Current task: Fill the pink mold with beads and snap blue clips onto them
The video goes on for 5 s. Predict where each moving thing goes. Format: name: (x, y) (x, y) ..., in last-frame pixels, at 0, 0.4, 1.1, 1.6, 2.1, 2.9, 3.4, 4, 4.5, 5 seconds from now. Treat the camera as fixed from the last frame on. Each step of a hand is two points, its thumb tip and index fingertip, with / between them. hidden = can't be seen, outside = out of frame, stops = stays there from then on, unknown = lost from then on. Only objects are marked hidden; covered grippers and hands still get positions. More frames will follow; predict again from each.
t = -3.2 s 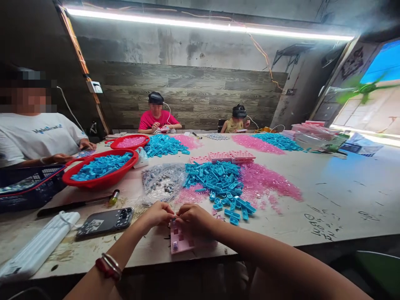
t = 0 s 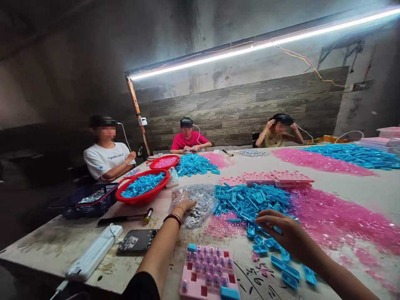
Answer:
short blue clip: hidden hidden (241, 238) (233, 267) (236, 266) (244, 245) (250, 241) (249, 244) (249, 245) (247, 241)
right hand: (259, 226)/(253, 226) (245, 230)/(238, 231) (243, 242)/(233, 239) (243, 273)/(227, 274) (242, 270)/(228, 268) (249, 250)/(239, 244) (252, 246)/(242, 240) (251, 248)/(241, 244) (252, 251)/(244, 246) (248, 246)/(248, 244)

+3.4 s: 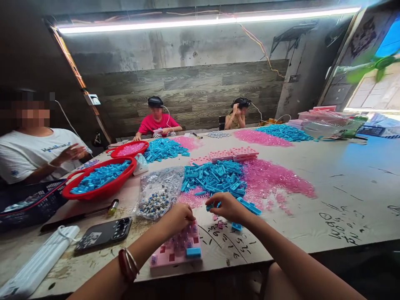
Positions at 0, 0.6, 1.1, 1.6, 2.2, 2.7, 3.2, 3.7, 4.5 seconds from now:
short blue clip: (210, 207) (203, 212) (201, 215) (191, 214) (196, 215) (188, 220) (176, 227) (181, 213) (184, 219)
left hand: (191, 222)/(196, 223) (193, 227)/(200, 225) (194, 229)/(199, 227) (190, 228)/(197, 225) (190, 231)/(193, 227) (185, 232)/(191, 221) (186, 229)/(189, 227) (189, 229)/(194, 230) (186, 225)/(189, 222)
right hand: (211, 210)/(205, 207) (211, 212)/(204, 210) (211, 214)/(206, 211) (208, 210)/(209, 209) (212, 212)/(209, 209) (204, 220)/(203, 217) (195, 226)/(195, 225) (198, 212)/(199, 210) (198, 220)/(196, 218)

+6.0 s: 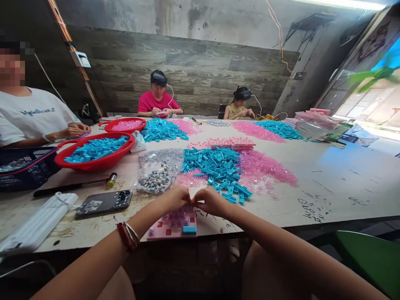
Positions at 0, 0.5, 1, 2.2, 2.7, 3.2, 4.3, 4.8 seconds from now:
pink keyboard-shaped mold: (173, 223) (181, 207) stops
long blue clip: hidden hidden hidden (201, 180) (192, 198) (196, 198) (199, 199) (195, 200)
left hand: (188, 202)/(189, 206) (172, 203)/(177, 201) (156, 176)/(163, 177) (159, 186)/(165, 184) (165, 213)/(170, 209) (167, 221)/(171, 219) (168, 219)/(175, 219) (175, 213)/(177, 206)
right hand: (197, 205)/(191, 208) (214, 179)/(207, 172) (216, 175)/(214, 172) (204, 184)/(200, 179) (195, 204)/(192, 202) (198, 203)/(197, 201) (202, 203)/(201, 201) (198, 205)/(197, 200)

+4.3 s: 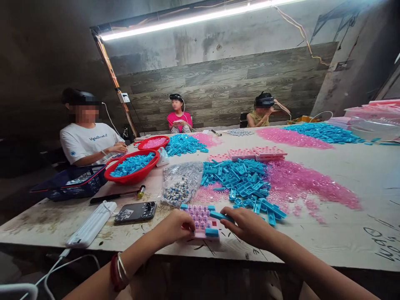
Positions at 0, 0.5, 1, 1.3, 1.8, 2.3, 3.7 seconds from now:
long blue clip: (219, 216) (215, 216) (203, 224) (201, 227) (202, 228) (203, 229) (199, 229)
left hand: (188, 234)/(195, 234) (194, 228)/(197, 221) (193, 227)/(198, 226) (190, 230)/(196, 229) (193, 230)/(195, 234) (193, 232)/(191, 238) (191, 206)/(187, 210)
right hand: (223, 221)/(222, 218) (218, 222)/(217, 216) (206, 229)/(203, 224) (210, 229)/(207, 230) (211, 228)/(209, 236) (211, 229)/(213, 239) (193, 240)/(187, 209)

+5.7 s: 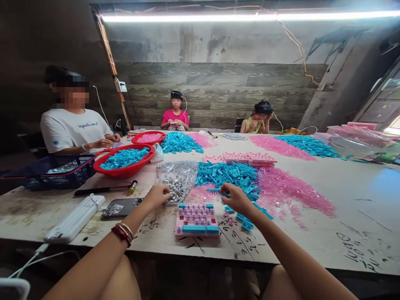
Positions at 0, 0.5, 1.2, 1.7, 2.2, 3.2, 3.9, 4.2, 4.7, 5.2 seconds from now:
medium blue clip: (225, 195) (223, 193) (208, 206) (202, 215) (201, 216) (201, 216) (201, 216) (201, 216) (204, 217) (188, 217)
left hand: (166, 195)/(170, 195) (162, 194)/(169, 194) (165, 195)/(170, 193) (168, 196)/(170, 194) (184, 225)/(186, 220) (184, 218)/(186, 221) (185, 218)/(187, 225) (185, 218)/(187, 225) (184, 219)/(186, 225) (182, 221)/(184, 218)
right hand: (226, 197)/(222, 195) (225, 196)/(222, 193) (208, 209)/(208, 207) (205, 218)/(203, 216) (204, 218)/(203, 216) (204, 218)/(203, 216) (205, 218)/(203, 216) (205, 218)/(203, 216) (209, 220)/(204, 217) (193, 221)/(188, 218)

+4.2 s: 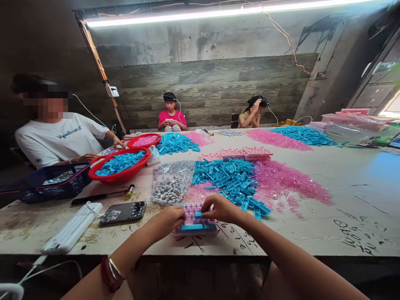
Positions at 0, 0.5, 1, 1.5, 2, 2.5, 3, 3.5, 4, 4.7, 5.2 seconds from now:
medium blue clip: (200, 215) (203, 216) (187, 217) (184, 221) stops
blue clip: hidden hidden hidden hidden hidden hidden hidden hidden hidden (223, 196) (210, 189)
left hand: (183, 218)/(185, 225) (182, 219)/(184, 225) (179, 221)/(181, 218) (178, 224)/(179, 223) (180, 222)/(178, 225) (179, 223)/(177, 225) (178, 221)/(176, 222) (182, 221)/(175, 221) (181, 222)/(176, 219) (166, 198)/(170, 195) (164, 197)/(169, 195)
right hand: (202, 217)/(201, 215) (207, 218)/(201, 216) (190, 221)/(186, 218) (191, 225)/(185, 226) (186, 224)/(192, 230) (187, 224)/(191, 228) (185, 225)/(189, 229) (185, 224)/(192, 232) (186, 224)/(188, 229) (236, 198)/(227, 198) (218, 194)/(213, 195)

